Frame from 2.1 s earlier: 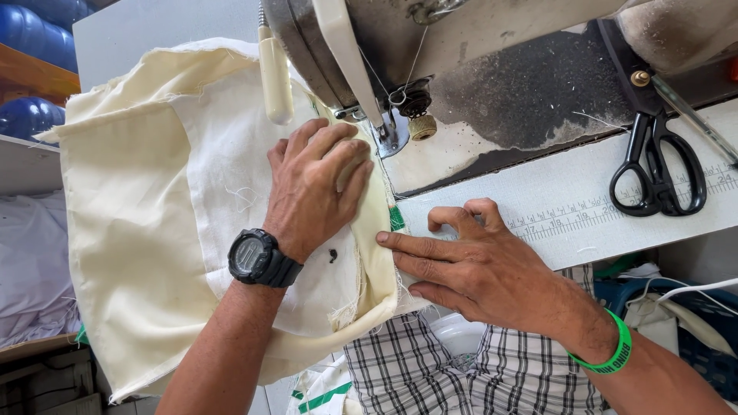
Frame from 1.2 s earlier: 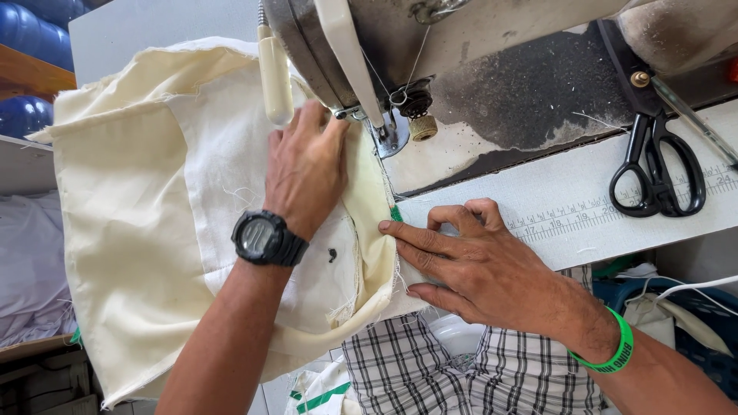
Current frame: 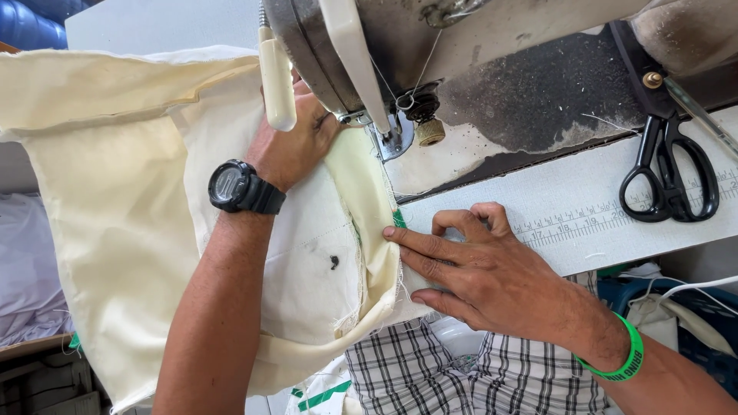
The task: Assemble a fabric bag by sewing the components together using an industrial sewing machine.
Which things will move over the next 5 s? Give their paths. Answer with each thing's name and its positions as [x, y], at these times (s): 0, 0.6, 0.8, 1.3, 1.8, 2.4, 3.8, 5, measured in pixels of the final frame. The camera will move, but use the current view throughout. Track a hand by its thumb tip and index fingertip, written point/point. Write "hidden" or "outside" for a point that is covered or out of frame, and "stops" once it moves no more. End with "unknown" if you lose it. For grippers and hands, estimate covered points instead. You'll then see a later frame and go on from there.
cream fabric bag with white panel and green straps: [198, 221] [201, 222] [200, 222] [205, 223] [218, 217] [215, 208] stops
left hand: [331, 111]/[311, 130] [359, 118]/[324, 132] [360, 123]/[333, 129] [371, 152]/[351, 149] [402, 191]/[369, 139] [399, 184]/[366, 129] [402, 180]/[371, 132] [400, 172]/[374, 124]
right hand: [416, 298]/[398, 249] [415, 298]/[397, 251] [414, 297]/[398, 252] [417, 302]/[401, 252] [423, 302]/[413, 253] [421, 296]/[406, 245] [429, 292]/[412, 243] [428, 284]/[406, 226]

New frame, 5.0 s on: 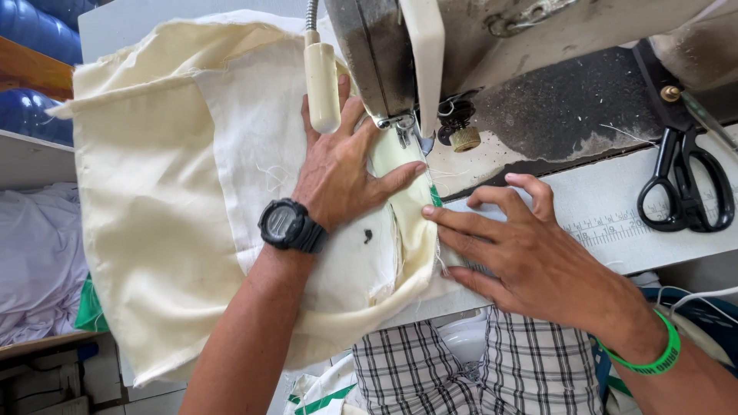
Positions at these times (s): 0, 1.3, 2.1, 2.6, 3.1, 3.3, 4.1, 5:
cream fabric bag with white panel and green straps: [242, 194] [263, 230] [263, 223] [269, 236] [270, 240] [278, 254] [255, 228] [271, 224]
left hand: [422, 167]/[396, 120] [388, 332]/[361, 296] [403, 334]/[358, 289] [422, 325]/[424, 302] [441, 305]/[455, 306] [423, 298]/[461, 294] [408, 306]/[414, 302] [424, 329]/[444, 291]
right hand: [449, 279]/[429, 220] [402, 384]/[401, 273] [414, 374]/[407, 273] [426, 367]/[396, 295] [427, 366]/[413, 313] [426, 346]/[417, 306] [412, 365]/[420, 325] [466, 334]/[473, 315]

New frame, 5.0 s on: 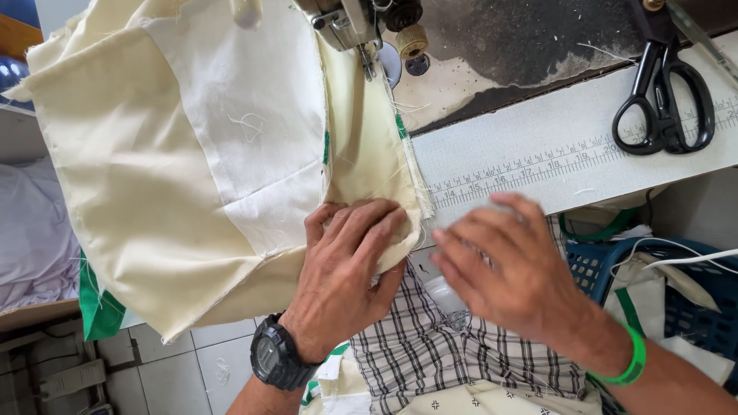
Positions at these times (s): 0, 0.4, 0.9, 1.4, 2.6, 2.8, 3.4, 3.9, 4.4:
left hand: [389, 263]/[405, 220] [393, 248]/[401, 222] [396, 234]/[393, 220] [391, 253]/[414, 222] [382, 258]/[411, 225] [386, 256]/[412, 225] [387, 262]/[410, 223] [444, 284]/[418, 237] [414, 177]/[411, 159]
right hand: [429, 265]/[435, 244] [429, 239]/[425, 214] [428, 242]/[426, 219] [433, 239]/[439, 232] [428, 241]/[431, 230] [429, 242]/[432, 233] [429, 241]/[426, 229] [431, 248]/[434, 237] [433, 252]/[431, 241]

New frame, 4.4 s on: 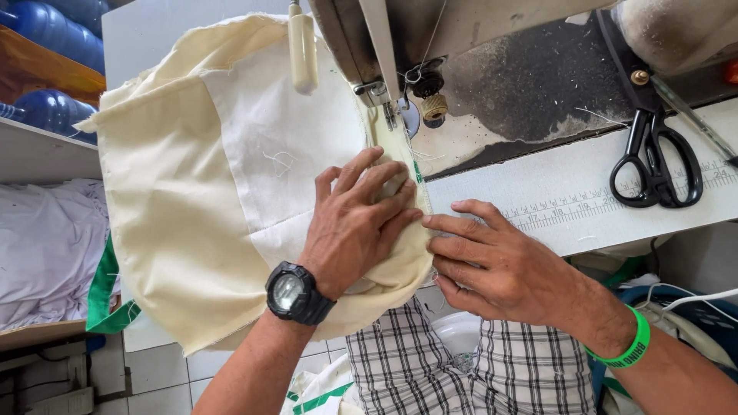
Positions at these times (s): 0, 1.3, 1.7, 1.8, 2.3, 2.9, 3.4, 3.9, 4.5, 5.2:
cream fabric bag with white panel and green straps: [254, 182] [227, 180] [223, 180] [224, 178] [229, 166] [219, 151] [210, 123] [234, 144] stops
left hand: [416, 207]/[414, 192] [346, 94]/[348, 88] [357, 72]/[344, 83] [361, 78]/[346, 82] [367, 75]/[370, 77] [336, 69]/[343, 56] unknown
right hand: [432, 275]/[431, 265] [421, 282]/[433, 271] [420, 280]/[429, 268] [423, 280]/[430, 270] [421, 274]/[430, 263] [413, 261]/[423, 241] [405, 242]/[415, 217] [416, 231]/[420, 206] [422, 239]/[417, 202] [416, 240]/[414, 201]

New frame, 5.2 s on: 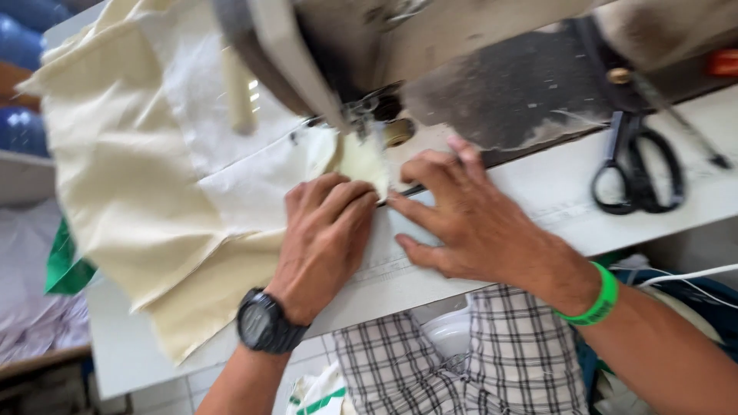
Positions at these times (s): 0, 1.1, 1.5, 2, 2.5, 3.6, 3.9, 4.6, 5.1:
cream fabric bag with white panel and green straps: [198, 150] [197, 157] [201, 153] [217, 158] [231, 163] [203, 132] [202, 136] [220, 127] [216, 132]
clear ballpoint pen with black ends: [681, 121] [604, 210] [580, 238] [564, 213] [569, 208] [436, 130] [430, 136] [466, 121] [449, 128]
left hand: [372, 211]/[380, 198] [351, 196]/[355, 190] [349, 185]/[352, 194] [360, 189]/[368, 184] [362, 187]/[369, 181] [381, 199]/[385, 177] [381, 193]/[383, 178] [369, 174]/[377, 175] [384, 196]/[391, 177]

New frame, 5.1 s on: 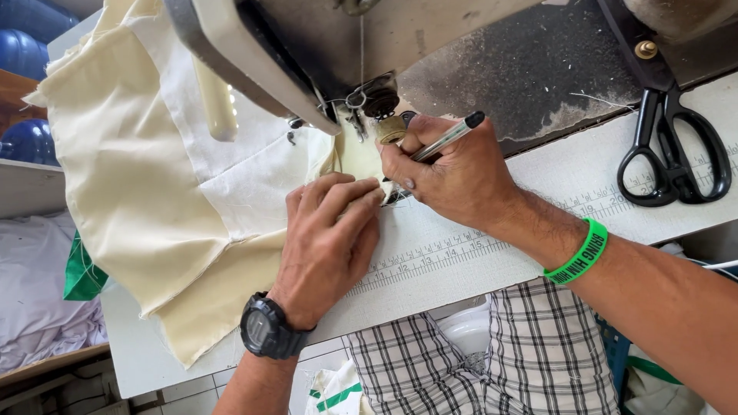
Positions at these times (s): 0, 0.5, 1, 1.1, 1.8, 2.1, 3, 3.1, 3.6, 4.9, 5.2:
cream fabric bag with white panel and green straps: [194, 159] [192, 163] [191, 166] [186, 164] [186, 168] [184, 170] [185, 163] [182, 159] [177, 144] [166, 137] [163, 132]
clear ballpoint pen with black ends: [436, 146] [423, 164] [486, 93] [486, 87] [501, 109] stops
left hand: [375, 213]/[382, 194] [378, 214]/[381, 197] [381, 219]/[381, 194] [383, 217]/[382, 194] [382, 221]/[378, 205] [373, 220]/[376, 204] [376, 244]/[377, 209] [375, 240]/[376, 203] [362, 211]/[362, 187] [349, 185]/[349, 167] [351, 186]/[352, 167]
right hand: [386, 144]/[411, 168] [376, 151]/[418, 180] [446, 102]/[465, 144] [453, 103]/[490, 108] [413, 201]/[396, 193] [417, 200]/[398, 194] [432, 210]/[398, 194] [432, 206]/[394, 191] [429, 189]/[378, 168] unknown

